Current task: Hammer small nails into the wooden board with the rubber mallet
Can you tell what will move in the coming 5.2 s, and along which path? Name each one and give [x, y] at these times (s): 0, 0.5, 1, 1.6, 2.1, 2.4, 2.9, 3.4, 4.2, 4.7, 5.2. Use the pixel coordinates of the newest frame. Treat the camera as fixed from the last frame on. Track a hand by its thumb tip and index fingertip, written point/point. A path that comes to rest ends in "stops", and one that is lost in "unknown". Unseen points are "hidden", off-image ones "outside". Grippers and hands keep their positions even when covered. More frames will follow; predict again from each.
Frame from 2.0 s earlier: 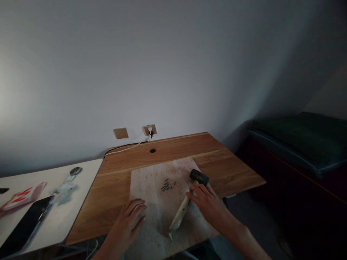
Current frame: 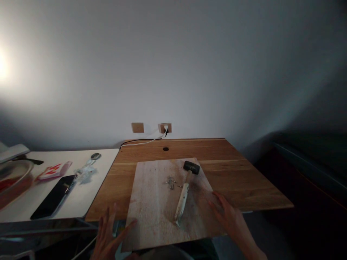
rubber mallet with black head and pale handle: [185, 188] [185, 188] [185, 188] [185, 188] [185, 188] [185, 188] [185, 188] [206, 188] [230, 186] [228, 191] [231, 189]
pale square wooden board: [170, 198] [143, 193] [136, 191] [138, 191] [174, 193] [180, 207] [180, 206] [176, 201] stops
left hand: [128, 243]/[134, 222] [93, 230]/[102, 218] [82, 227]/[96, 212] [82, 221]/[96, 207] [135, 216]/[133, 210] unknown
right hand: [212, 202]/[211, 194] [184, 201]/[182, 192] [175, 204]/[172, 194] [177, 202]/[174, 192] [215, 200]/[212, 193] [230, 216]/[227, 209] [219, 208]/[216, 203] [196, 215]/[193, 200] [217, 215]/[216, 206] [205, 189]/[205, 185] [213, 190]/[211, 186]

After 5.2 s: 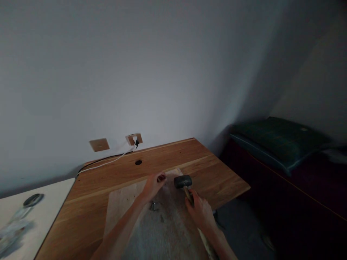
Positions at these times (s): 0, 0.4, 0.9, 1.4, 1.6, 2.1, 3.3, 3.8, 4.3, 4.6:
rubber mallet with black head and pale handle: [195, 209] [195, 198] [188, 193] [186, 195] [184, 193] [180, 191] [179, 195] [178, 194] [171, 192] [166, 184]
left hand: [165, 180]/[167, 179] [170, 180]/[172, 178] [170, 182]/[173, 180] [173, 181]/[174, 180] [172, 181]/[174, 179] [172, 182]/[174, 178] [171, 182]/[173, 181] stops
right hand: [189, 198]/[187, 193] [191, 193]/[191, 190] [191, 192]/[191, 191] [188, 194]/[189, 192] [189, 193]/[189, 192] [189, 193]/[190, 191] [187, 192]/[189, 192] [189, 189]/[188, 192] [185, 186]/[185, 190] [183, 183]/[187, 184]

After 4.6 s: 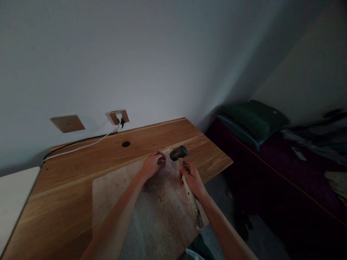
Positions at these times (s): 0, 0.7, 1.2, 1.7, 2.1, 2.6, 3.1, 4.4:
rubber mallet with black head and pale handle: [186, 183] [185, 187] [183, 188] stops
right hand: [179, 165]/[181, 165] [174, 168]/[175, 171] [171, 171]/[173, 174] stops

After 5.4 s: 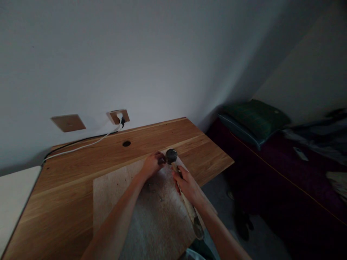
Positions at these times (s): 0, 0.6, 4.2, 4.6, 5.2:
rubber mallet with black head and pale handle: [183, 190] [183, 190] hidden [187, 197] [187, 197]
left hand: [162, 163]/[165, 161] [162, 163]/[165, 160] [157, 166]/[157, 162] stops

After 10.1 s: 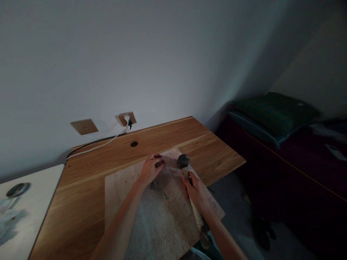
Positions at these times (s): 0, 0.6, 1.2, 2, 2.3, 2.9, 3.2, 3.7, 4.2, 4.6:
rubber mallet with black head and pale handle: [192, 196] [178, 192] [193, 204] stops
small metal nail: [165, 164] [159, 159] [164, 163] hidden hidden hidden hidden hidden hidden hidden
left hand: [163, 164]/[165, 164] [149, 151]/[157, 154] [157, 155]/[158, 159] [151, 179]/[154, 178] [151, 171]/[154, 170] [151, 169]/[157, 166] [150, 169]/[157, 165] [151, 166]/[157, 164] [155, 166]/[158, 165] [154, 167]/[158, 165]
right hand: [182, 176]/[183, 181] [167, 172]/[169, 178] [180, 183]/[181, 190] [180, 186]/[178, 187] stops

